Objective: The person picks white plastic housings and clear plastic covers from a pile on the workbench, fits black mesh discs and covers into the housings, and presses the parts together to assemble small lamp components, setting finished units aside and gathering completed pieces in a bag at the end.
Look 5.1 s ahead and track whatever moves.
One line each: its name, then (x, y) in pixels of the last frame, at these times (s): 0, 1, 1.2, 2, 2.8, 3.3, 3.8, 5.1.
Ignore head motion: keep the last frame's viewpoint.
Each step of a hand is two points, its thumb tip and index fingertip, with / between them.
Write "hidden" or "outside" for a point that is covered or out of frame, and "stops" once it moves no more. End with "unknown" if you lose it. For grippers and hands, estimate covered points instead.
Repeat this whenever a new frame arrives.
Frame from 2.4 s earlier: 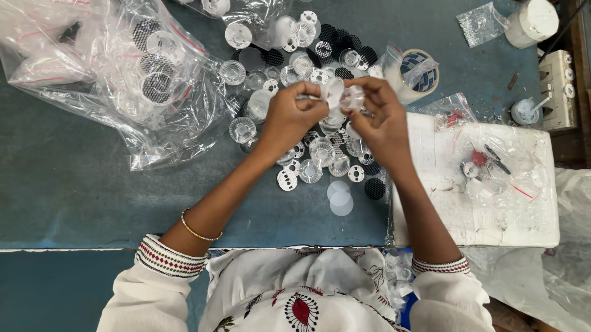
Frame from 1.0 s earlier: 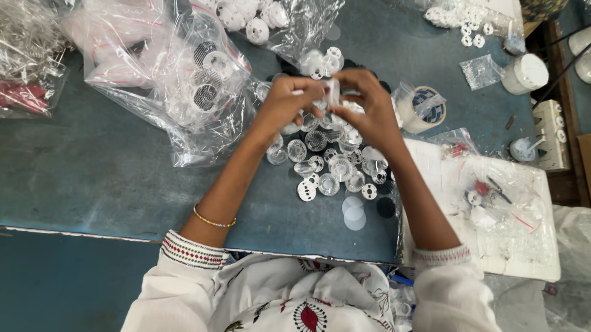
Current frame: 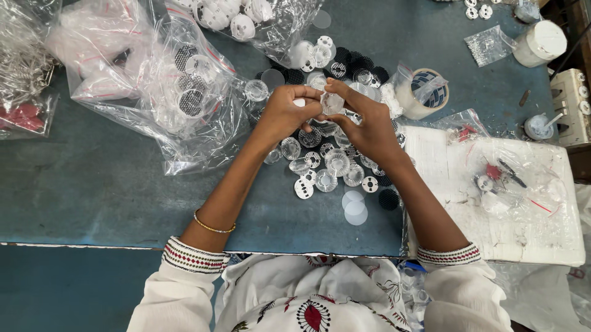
left hand: (320, 105)/(327, 99) (317, 106)/(323, 103) (320, 108)/(324, 106) (317, 103)/(324, 107) (322, 112)/(325, 116) (321, 115)/(323, 118) (318, 113)/(322, 115) (321, 109)/(319, 107)
right hand: (328, 118)/(329, 80) (332, 123)/(327, 88) (332, 124)/(327, 90) (338, 122)/(329, 91) (327, 126)/(326, 92) (328, 128)/(325, 93) (329, 126)/(325, 90) (324, 120)/(337, 77)

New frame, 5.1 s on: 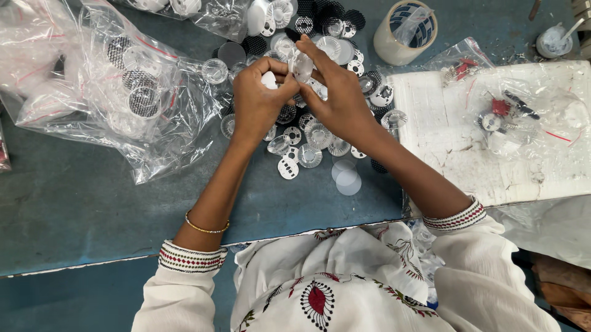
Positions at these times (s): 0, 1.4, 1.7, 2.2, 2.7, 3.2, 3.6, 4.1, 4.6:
white round plastic housing: (269, 80) (274, 84) (279, 86) (281, 95) (278, 94) (271, 88) stops
small zip bag with red seal and metal bits: (412, 24) (412, 24) (412, 24) (412, 24) (412, 24) (412, 19) outside (409, 24) (409, 24)
left hand: (295, 76)/(293, 74) (299, 81)/(290, 73) (302, 83)/(290, 74) (302, 90)/(292, 78) (301, 89)/(291, 78) (295, 84)/(287, 71) stops
right hand: (300, 87)/(303, 35) (308, 77)/(299, 45) (309, 74)/(300, 44) (303, 87)/(300, 62) (306, 85)/(299, 58) (420, 16)/(417, 10) outside outside outside

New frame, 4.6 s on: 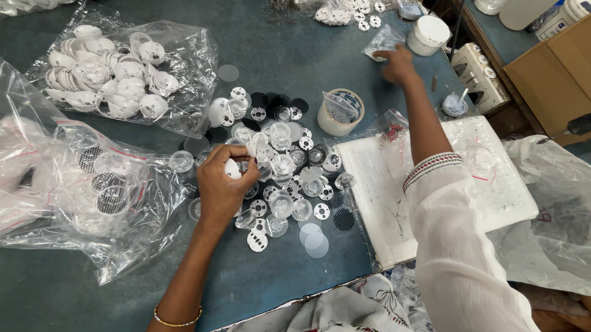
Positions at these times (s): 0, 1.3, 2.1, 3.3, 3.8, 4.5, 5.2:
white round housing with clear cover: (256, 145) (266, 148) stops
white round plastic housing: (232, 169) (242, 166) (245, 168) (253, 172) stops
small clear bag of silver screws: (383, 42) (358, 45) (358, 45) (358, 45) (358, 45) hidden hidden
left hand: (253, 162)/(246, 153) (265, 163)/(258, 155) (266, 162)/(258, 156) (267, 163)/(256, 155) (273, 172)/(261, 158) (273, 167)/(261, 156) (269, 164)/(258, 157)
right hand: (379, 65)/(365, 45) (272, 155)/(267, 128) (274, 158)/(264, 131) (272, 160)/(263, 138) (272, 164)/(265, 143) (274, 163)/(264, 140) (274, 159)/(263, 138)

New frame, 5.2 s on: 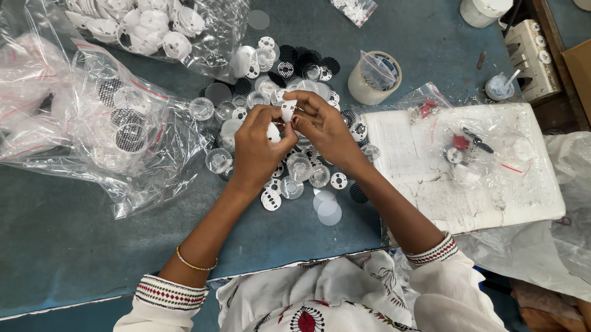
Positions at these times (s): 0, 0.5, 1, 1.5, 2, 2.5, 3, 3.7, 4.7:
right hand: (296, 120)/(287, 97) (294, 122)/(286, 98) (298, 130)/(289, 104) (296, 120)/(288, 96) (292, 125)/(287, 105) (297, 123)/(290, 100) (296, 131)/(288, 100) (296, 132)/(292, 101) (294, 140)/(299, 100)

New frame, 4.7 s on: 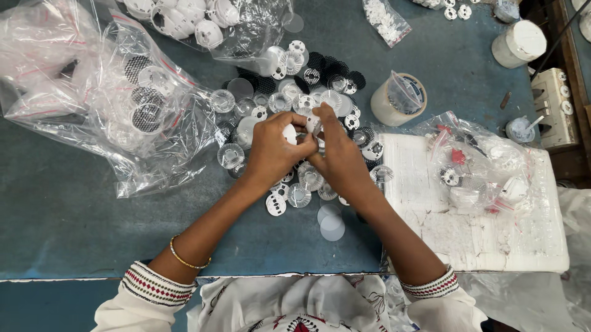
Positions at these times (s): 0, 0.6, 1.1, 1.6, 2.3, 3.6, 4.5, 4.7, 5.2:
white round housing with clear cover: (314, 124) (321, 120) (320, 133) (320, 141) (322, 123) (320, 122) (312, 120) stops
white round plastic housing: (290, 134) (280, 124) (278, 123) (285, 129) (280, 124) (278, 123) (286, 135) stops
left hand: (310, 138)/(305, 124) (308, 122)/(310, 110) (303, 129)/(311, 123) (306, 140)/(310, 135) (305, 125)/(309, 116) (308, 128)/(312, 117) (307, 136)/(301, 119) stops
right hand: (307, 147)/(320, 108) (306, 136)/(317, 99) (314, 150)/(302, 116) (318, 156)/(300, 124) (310, 141)/(319, 106) (316, 139)/(314, 102) (313, 133)/(315, 98) (311, 135)/(313, 99) (317, 135)/(314, 98)

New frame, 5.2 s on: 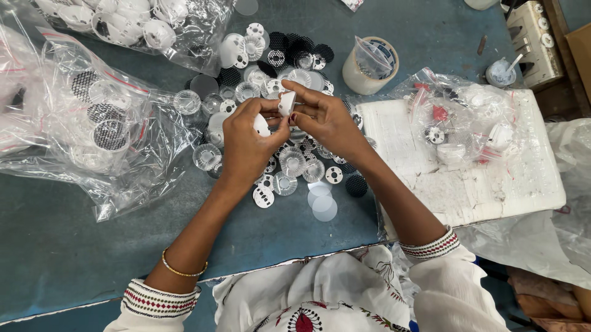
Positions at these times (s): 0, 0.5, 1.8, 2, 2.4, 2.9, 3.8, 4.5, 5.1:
white round housing with clear cover: (287, 103) (289, 104) (285, 109) (285, 109) (283, 118) (285, 118) (286, 118) (285, 124) (288, 113)
white round plastic housing: (261, 125) (263, 126) (258, 134) (257, 137) (254, 143) (258, 144) (269, 146) (270, 149) (254, 134)
left hand: (286, 120)/(278, 106) (289, 121)/(281, 106) (284, 127)/(274, 106) (283, 128)/(275, 106) (277, 136)/(271, 112) (284, 137)/(276, 115) (285, 136)/(275, 114) (286, 145)/(278, 119) (281, 130)/(276, 111)
right hand: (294, 119)/(284, 81) (293, 120)/(286, 86) (286, 127)/(284, 90) (288, 126)/(283, 90) (288, 130)/(281, 98) (288, 134)/(280, 95) (288, 133)/(282, 102) (287, 138)/(281, 109) (285, 132)/(290, 94)

